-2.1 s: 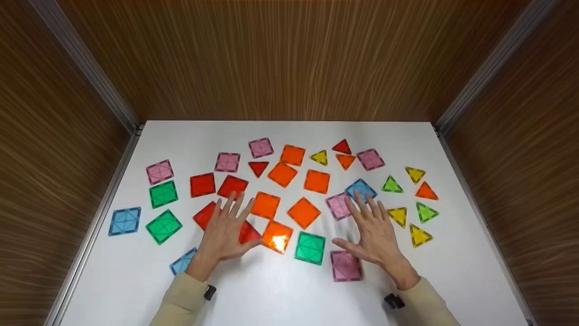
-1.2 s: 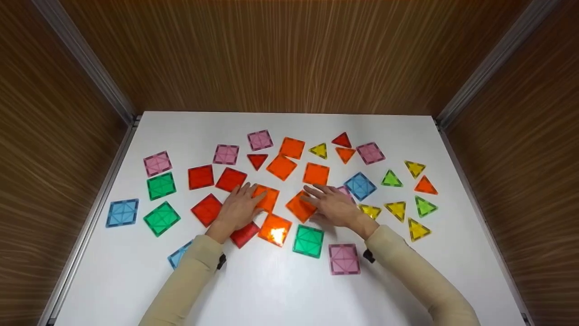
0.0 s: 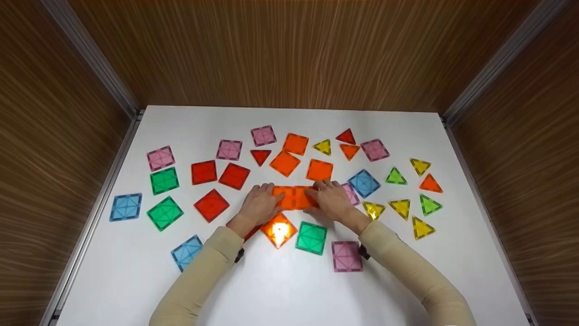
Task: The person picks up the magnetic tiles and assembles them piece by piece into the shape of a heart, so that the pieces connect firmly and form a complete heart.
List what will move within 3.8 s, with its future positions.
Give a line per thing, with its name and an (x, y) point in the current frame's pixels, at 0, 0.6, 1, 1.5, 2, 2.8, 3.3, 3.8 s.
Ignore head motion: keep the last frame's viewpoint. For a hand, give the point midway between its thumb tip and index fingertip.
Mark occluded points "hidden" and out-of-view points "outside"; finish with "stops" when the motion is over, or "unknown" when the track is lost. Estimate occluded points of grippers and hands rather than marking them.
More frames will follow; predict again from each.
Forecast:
left hand: (289, 198) (285, 232) (290, 224) (293, 221) stops
right hand: (309, 199) (312, 200) (312, 200) (312, 218) (313, 233) (333, 204) (348, 196) (346, 192)

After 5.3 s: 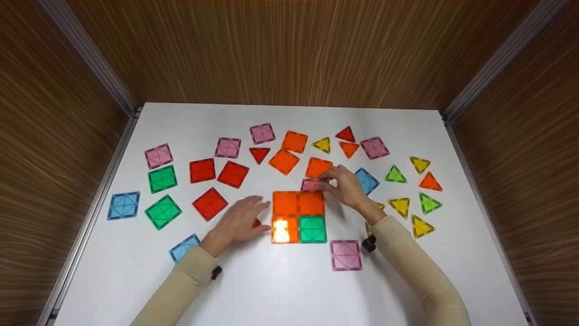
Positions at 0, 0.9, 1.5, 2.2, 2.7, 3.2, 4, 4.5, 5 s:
red square tile: (254, 223) (247, 220) (252, 211) (277, 185) (289, 185) stops
left hand: (274, 214) (253, 218) (259, 202) (285, 180) (296, 180) (286, 180) stops
right hand: (322, 180) (324, 179) (325, 180) (325, 180) (325, 180) (323, 180) (344, 212) (345, 252) (346, 251)

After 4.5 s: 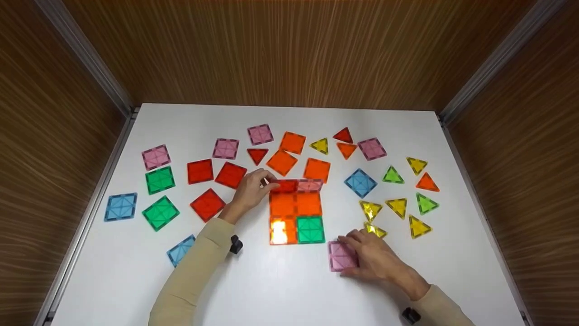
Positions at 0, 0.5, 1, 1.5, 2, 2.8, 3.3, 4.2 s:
pink square tile: (344, 256) (343, 255) (352, 242) (349, 219) (336, 201) (324, 199) stops
left hand: (282, 182) (283, 182) (283, 182) (283, 182) (283, 182) (283, 182) (265, 181) (221, 203)
right hand: (343, 253) (344, 251) (357, 232) (358, 211) (346, 194) (328, 189) stops

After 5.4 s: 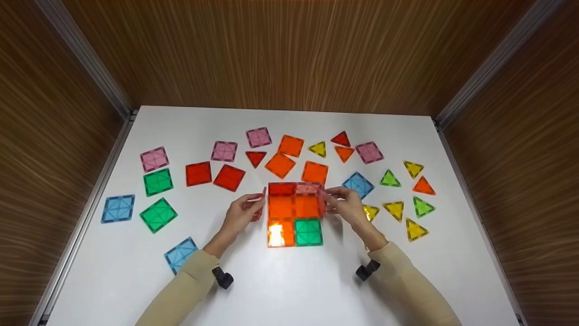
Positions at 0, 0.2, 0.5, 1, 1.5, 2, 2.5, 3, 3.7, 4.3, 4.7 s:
red square tile: (229, 177) (229, 177) (229, 177) (229, 177) (229, 177) (230, 177) (232, 177) (234, 179) (241, 198) (257, 224) (267, 229)
left hand: (269, 197) (273, 194) (275, 194) (272, 192) (247, 170) (238, 165) (241, 168) (244, 174) (250, 188) (264, 213) (274, 217)

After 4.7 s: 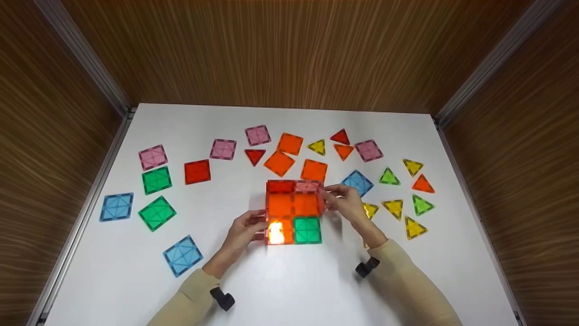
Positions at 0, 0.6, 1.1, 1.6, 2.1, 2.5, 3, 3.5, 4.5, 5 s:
orange square tile: (280, 205) (280, 205) (281, 205) (273, 212) (272, 216) (272, 215) (267, 225) stops
orange square tile: (306, 204) (306, 204) (306, 204) (292, 200) (285, 198) (285, 198) (272, 201) stops
orange square tile: (280, 231) (280, 231) (281, 231) (289, 233) (294, 231) stops
green square tile: (308, 230) (308, 230) (308, 230) (308, 220) (305, 212) (305, 211) (297, 206) stops
pink square tile: (307, 186) (307, 186) (306, 185) (286, 182) (274, 184) (273, 185) (259, 190) stops
red square tile: (281, 186) (281, 186) (281, 186) (265, 195) (260, 203) (259, 205) (253, 216) stops
pink square tile: (321, 198) (321, 198) (321, 197) (304, 185) (294, 181) (294, 182) (275, 183) stops
red square tile: (267, 199) (267, 199) (266, 200) (262, 216) (261, 226) (261, 225) (264, 236) stops
red square tile: (266, 227) (266, 228) (267, 230) (276, 240) (284, 242) (285, 242) (294, 243) stops
orange square tile: (314, 170) (314, 170) (314, 170) (314, 170) (314, 170) (314, 170) (314, 170) (314, 171) (317, 176) (310, 184)
left hand: (273, 215) (270, 190) (277, 183) (264, 199) (264, 196) (272, 191) (262, 203) (265, 192) stops
right hand: (327, 189) (328, 192) (326, 196) (315, 184) (309, 185) (316, 208) (307, 196) (315, 171) (317, 174) (311, 178)

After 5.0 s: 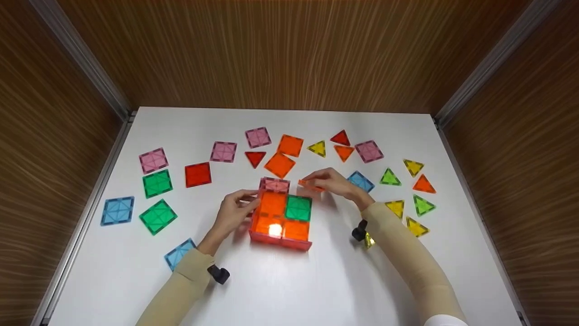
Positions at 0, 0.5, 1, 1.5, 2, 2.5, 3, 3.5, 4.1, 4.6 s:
blue square tile: (360, 183) (360, 183) (360, 183) (360, 183) (360, 183) (360, 183) (355, 187) (357, 185) (341, 193) (322, 208)
right hand: (312, 179) (304, 184) (304, 182) (306, 184) (306, 183) (310, 181) (348, 175) (359, 179) (340, 191) (328, 197)

